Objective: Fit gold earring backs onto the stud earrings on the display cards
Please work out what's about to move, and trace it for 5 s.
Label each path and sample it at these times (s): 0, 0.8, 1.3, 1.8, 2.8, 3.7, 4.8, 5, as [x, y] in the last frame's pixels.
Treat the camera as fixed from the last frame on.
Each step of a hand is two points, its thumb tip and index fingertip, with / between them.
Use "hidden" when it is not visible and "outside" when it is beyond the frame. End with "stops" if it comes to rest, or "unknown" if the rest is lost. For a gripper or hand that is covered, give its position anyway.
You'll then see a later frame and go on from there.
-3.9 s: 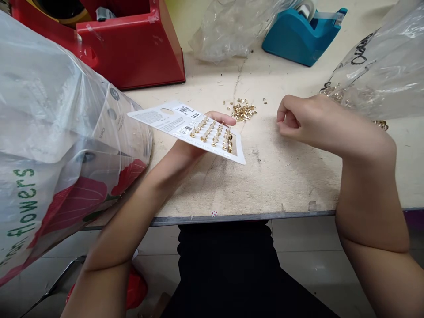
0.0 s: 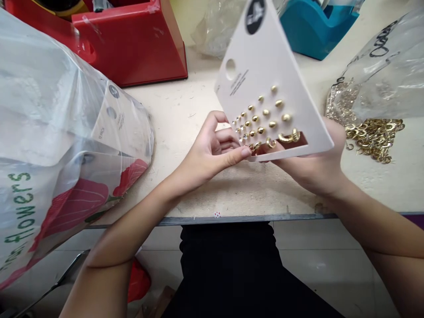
white display card of gold earrings: [266, 93] [243, 96] [240, 103] [199, 75] [241, 97] [217, 82] [223, 82] [223, 84]
left hand: [259, 152]/[238, 123] [254, 146]/[245, 142] [248, 142]/[243, 141] [241, 125]/[239, 112] [256, 145]/[252, 139] [250, 131]/[247, 122] [250, 130]/[255, 120] [246, 128]/[252, 121]
right hand: [250, 151]/[265, 147] [255, 143]/[259, 146] [258, 142]/[251, 149] [265, 143]/[265, 145] [263, 145]/[274, 142] [260, 148]/[259, 149] [254, 147]/[251, 150] [253, 148]/[249, 152]

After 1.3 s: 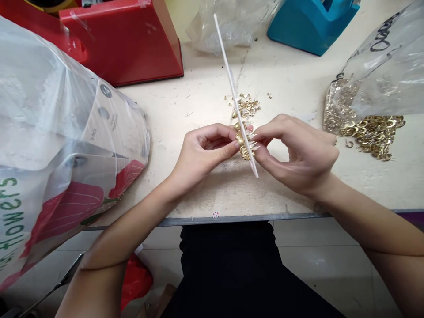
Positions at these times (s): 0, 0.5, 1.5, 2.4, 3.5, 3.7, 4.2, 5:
white display card of gold earrings: [237, 102] [191, 72] [237, 95] [211, 80] [217, 80] [217, 81] [239, 92] [241, 97]
left hand: [246, 142]/[241, 141] [236, 125]/[235, 110] [253, 145]/[249, 138] [246, 131]/[244, 121] [246, 129]/[251, 119] [242, 128]/[249, 120] [255, 149]/[246, 148] [255, 150]/[249, 150]
right hand: [255, 141]/[249, 149] [263, 142]/[263, 144] [261, 145]/[271, 142] [258, 147]/[257, 148] [252, 146]/[250, 149] [251, 147]/[247, 151] [264, 145]/[272, 144] [260, 143]/[262, 145]

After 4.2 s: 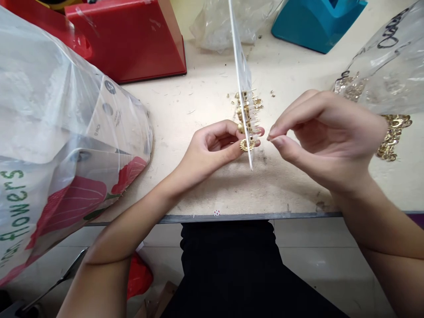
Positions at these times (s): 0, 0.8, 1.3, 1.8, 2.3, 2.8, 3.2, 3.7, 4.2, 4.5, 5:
white display card of gold earrings: [242, 88] [244, 93] [246, 93] [250, 94] [250, 95] [255, 98] [254, 98] [259, 101] stops
left hand: [257, 146]/[248, 145] [257, 147]/[251, 148] [256, 144]/[251, 148] [256, 147]/[251, 148] [258, 152]/[252, 147] [257, 148]/[253, 150] [256, 152]/[254, 150] [258, 154]/[253, 150] [255, 153]/[255, 149] [255, 152]/[254, 150] [261, 157]/[252, 152]
right hand: [266, 142]/[275, 141] [263, 140]/[265, 142] [261, 142]/[266, 145] [261, 144]/[263, 142] [263, 146]/[266, 146] [265, 147]/[267, 145] [251, 163]/[260, 152] [254, 151]/[265, 150] [256, 150]/[262, 151] [255, 152]/[262, 151] [257, 153]/[260, 154]

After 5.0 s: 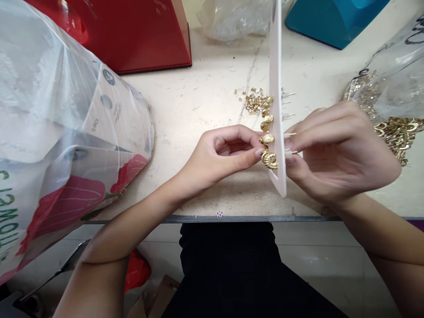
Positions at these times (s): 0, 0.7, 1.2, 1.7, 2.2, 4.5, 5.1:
white display card of gold earrings: [277, 102] [274, 104] [285, 101] [290, 101] [281, 79] [239, 73] [215, 14]
left hand: [274, 160]/[263, 154] [268, 157]/[266, 154] [264, 155]/[265, 150] [274, 158]/[264, 150] [242, 129]/[239, 131] unknown
right hand: [269, 155]/[275, 157] [264, 157]/[272, 157] [278, 151]/[293, 153] [230, 176]/[249, 143] [295, 128]/[290, 114] [259, 86]/[265, 65] [247, 59]/[250, 11]

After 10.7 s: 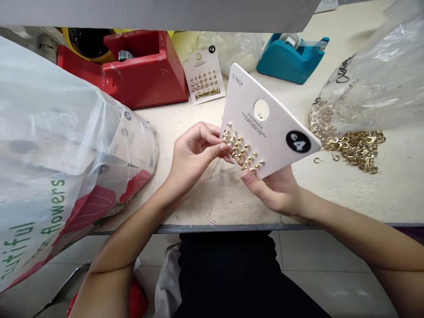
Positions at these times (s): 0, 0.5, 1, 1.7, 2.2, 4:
white display card of gold earrings: [262, 125] [141, 95] [148, 87] [157, 93] [159, 94] hidden
left hand: [235, 145]/[218, 148] [206, 130]/[191, 130] [210, 133]/[192, 132] [208, 140]/[198, 136] [208, 144]/[200, 133] unknown
right hand: [237, 182]/[235, 134] [263, 123]/[256, 119] [250, 126]/[246, 132] [256, 125]/[249, 129] [250, 131]/[249, 136] [232, 163]/[235, 164]

